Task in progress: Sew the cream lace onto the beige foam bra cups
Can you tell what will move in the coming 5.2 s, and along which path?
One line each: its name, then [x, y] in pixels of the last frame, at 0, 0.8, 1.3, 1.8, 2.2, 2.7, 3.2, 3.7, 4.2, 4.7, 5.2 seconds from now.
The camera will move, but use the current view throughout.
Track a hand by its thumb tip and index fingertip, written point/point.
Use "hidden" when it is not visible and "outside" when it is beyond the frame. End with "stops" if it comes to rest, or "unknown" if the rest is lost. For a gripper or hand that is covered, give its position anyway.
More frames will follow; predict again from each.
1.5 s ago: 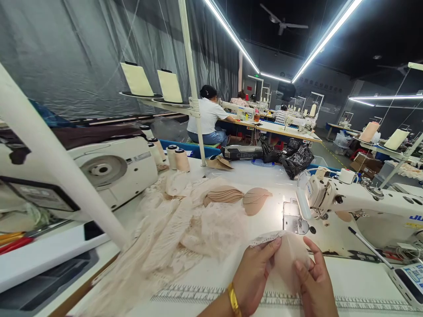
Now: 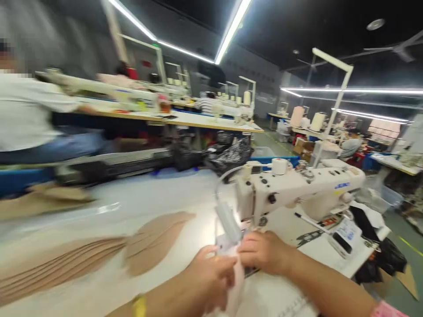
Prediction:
beige foam bra cup with cream lace: [234, 280] [249, 284] [250, 282] [249, 282] [248, 283] [244, 276] [240, 278] [240, 267] [240, 266] [233, 259] [241, 254]
right hand: [240, 260]/[242, 267] [256, 252]/[243, 261] [258, 249]/[245, 256] unknown

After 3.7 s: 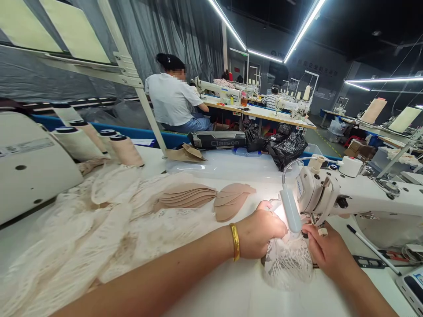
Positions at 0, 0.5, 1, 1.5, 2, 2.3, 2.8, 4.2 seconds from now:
beige foam bra cup with cream lace: [288, 250] [289, 250] [283, 240] [291, 239] [288, 241] [288, 241] [289, 240] [290, 238]
left hand: [262, 242]/[270, 246] [262, 244]/[273, 248] [275, 257]/[273, 244] [268, 283]/[276, 255] [268, 240]/[277, 248] [268, 236]/[276, 243] [268, 237]/[276, 241] [274, 239]/[283, 240]
right hand: [312, 235]/[302, 233] [312, 232]/[303, 233] [292, 259]/[290, 244] [315, 237]/[309, 244] [300, 244]/[292, 239] [300, 244]/[291, 231] [304, 240]/[297, 233] [309, 235]/[305, 237]

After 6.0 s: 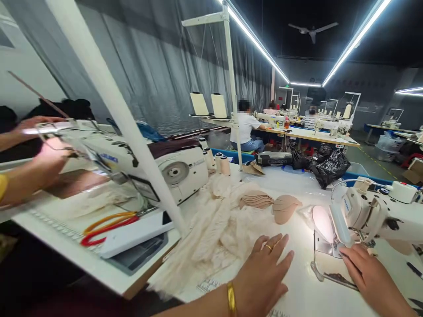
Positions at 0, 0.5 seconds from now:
left hand: [290, 293]/[294, 257] outside
right hand: [346, 260]/[338, 251] [308, 255]/[306, 250]

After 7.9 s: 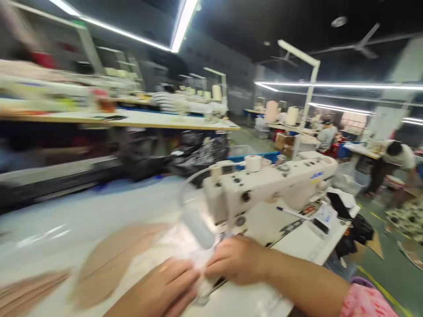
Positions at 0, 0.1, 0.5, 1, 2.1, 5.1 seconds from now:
beige foam bra cup with cream lace: [200, 280] [205, 282] [202, 290] [205, 288] [213, 279] hidden
right hand: [213, 275]/[207, 285] [220, 270]/[209, 283] [225, 277]/[209, 298] [226, 281]/[211, 299] [230, 258]/[219, 267] unknown

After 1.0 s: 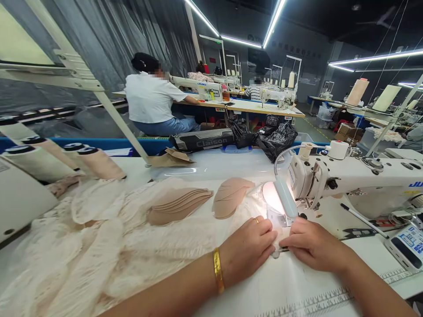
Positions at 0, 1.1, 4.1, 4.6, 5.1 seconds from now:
beige foam bra cup with cream lace: [277, 240] [282, 237] hidden [270, 288] [274, 283]
left hand: [272, 243]/[270, 247] [279, 231]/[279, 235] unknown
right hand: [292, 245]/[281, 252] [295, 228]/[286, 230] unknown

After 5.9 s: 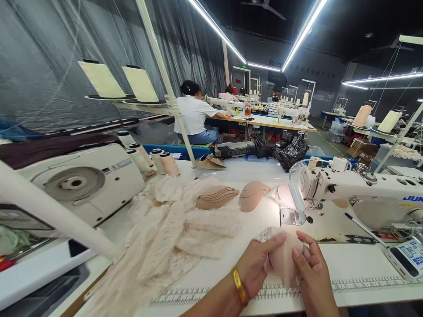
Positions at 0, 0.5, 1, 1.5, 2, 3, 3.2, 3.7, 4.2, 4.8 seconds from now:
beige foam bra cup with cream lace: [285, 255] [301, 263] [293, 245] [293, 242] [294, 242] [293, 235] [293, 231] [297, 227] [299, 225] [288, 212]
left hand: [286, 232]/[287, 233] [288, 282]/[288, 275] [283, 254]/[282, 257] [282, 248]/[285, 251] [284, 247]/[285, 252] unknown
right hand: [296, 248]/[297, 232] [301, 249]/[295, 238] [310, 228]/[303, 237] [307, 225]/[298, 229] [309, 226]/[298, 228] [305, 236]/[299, 245] [309, 235]/[301, 241] [313, 226]/[305, 225] [313, 221]/[306, 220] [304, 232]/[296, 225]

